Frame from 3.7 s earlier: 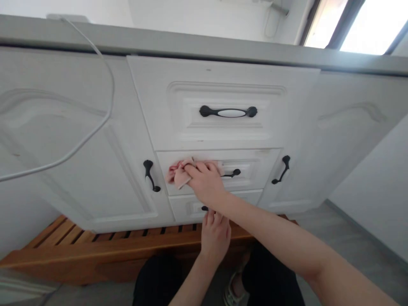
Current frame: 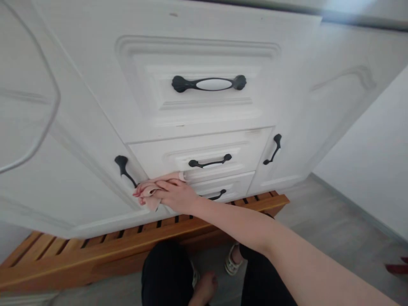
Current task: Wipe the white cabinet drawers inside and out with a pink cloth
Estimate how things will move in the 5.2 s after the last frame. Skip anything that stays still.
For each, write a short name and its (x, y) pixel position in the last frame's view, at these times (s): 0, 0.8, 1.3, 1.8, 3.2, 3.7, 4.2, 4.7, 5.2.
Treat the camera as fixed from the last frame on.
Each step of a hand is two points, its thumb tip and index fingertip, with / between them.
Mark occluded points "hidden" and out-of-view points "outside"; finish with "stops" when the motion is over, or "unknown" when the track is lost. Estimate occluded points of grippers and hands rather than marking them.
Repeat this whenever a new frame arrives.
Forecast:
pink cloth: (152, 192) (253, 175) (262, 201) (257, 221) (225, 218) (176, 192) (179, 200) (181, 209) (189, 188)
white drawer with black handle: (215, 190) (215, 190) (210, 197) (212, 198) (209, 247) (211, 242) (214, 221) (211, 240) (204, 238)
left hand: (213, 284)/(217, 282) (209, 288)/(217, 279) (217, 213)/(219, 196) (217, 210)/(220, 202) (245, 304)/(242, 273) (234, 302)/(240, 275) (234, 298)/(242, 277) (234, 297)/(241, 276) (232, 293)/(240, 275)
right hand: (161, 197)/(152, 196) (256, 179)/(250, 176) (266, 207)/(261, 195) (258, 232)/(256, 219) (232, 220)/(220, 208) (175, 191)/(169, 187) unknown

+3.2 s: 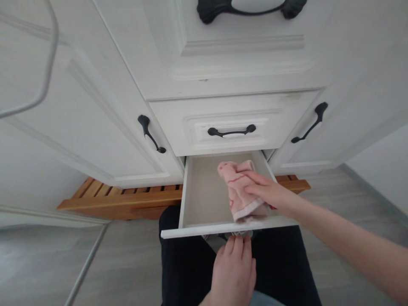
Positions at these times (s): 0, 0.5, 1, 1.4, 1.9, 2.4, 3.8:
pink cloth: (240, 189) (192, 161) (194, 168) (197, 176) (205, 159) (244, 157) hidden
white drawer with black handle: (223, 208) (225, 206) (229, 190) (226, 204) (220, 202) (224, 202) (224, 203)
left hand: (249, 259)/(249, 237) (238, 255)/(247, 238) (239, 253)/(248, 240) (239, 252)/(248, 239) (237, 249)/(247, 238) (237, 249)/(247, 239) (240, 246)/(246, 239)
right hand: (247, 191)/(235, 179) (191, 161)/(186, 157) unknown

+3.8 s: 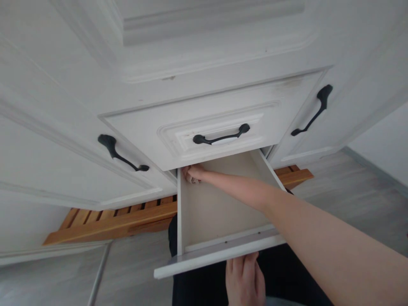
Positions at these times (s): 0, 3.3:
white drawer with black handle: (224, 225) (229, 217)

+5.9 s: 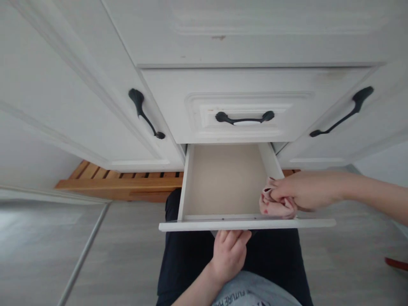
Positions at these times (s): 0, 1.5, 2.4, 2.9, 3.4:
pink cloth: hidden (256, 211) (330, 212) hidden hidden
white drawer with black handle: (232, 201) (227, 208) (229, 199) (238, 194) (224, 184)
left hand: (240, 240)/(250, 233) (237, 240)/(248, 235) (239, 238)/(248, 233) (235, 235)/(244, 227) (239, 243)/(239, 228)

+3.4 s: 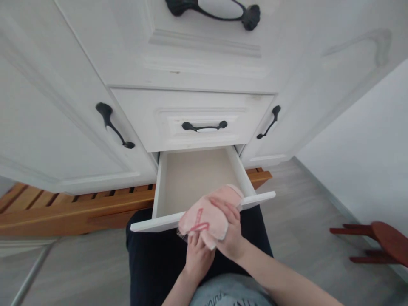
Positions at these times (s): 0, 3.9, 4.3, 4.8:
pink cloth: hidden (231, 168) (231, 161) (181, 166)
white drawer with black handle: (199, 187) (201, 162) stops
left hand: (215, 237)/(214, 223) (207, 238)/(204, 236) (208, 236)/(206, 233) unknown

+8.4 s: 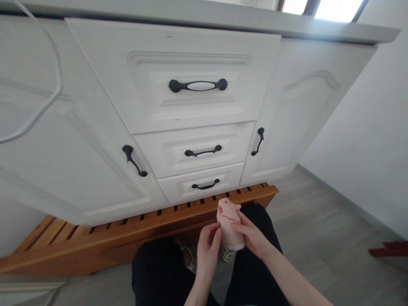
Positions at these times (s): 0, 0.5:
pink cloth: (229, 223) (224, 238)

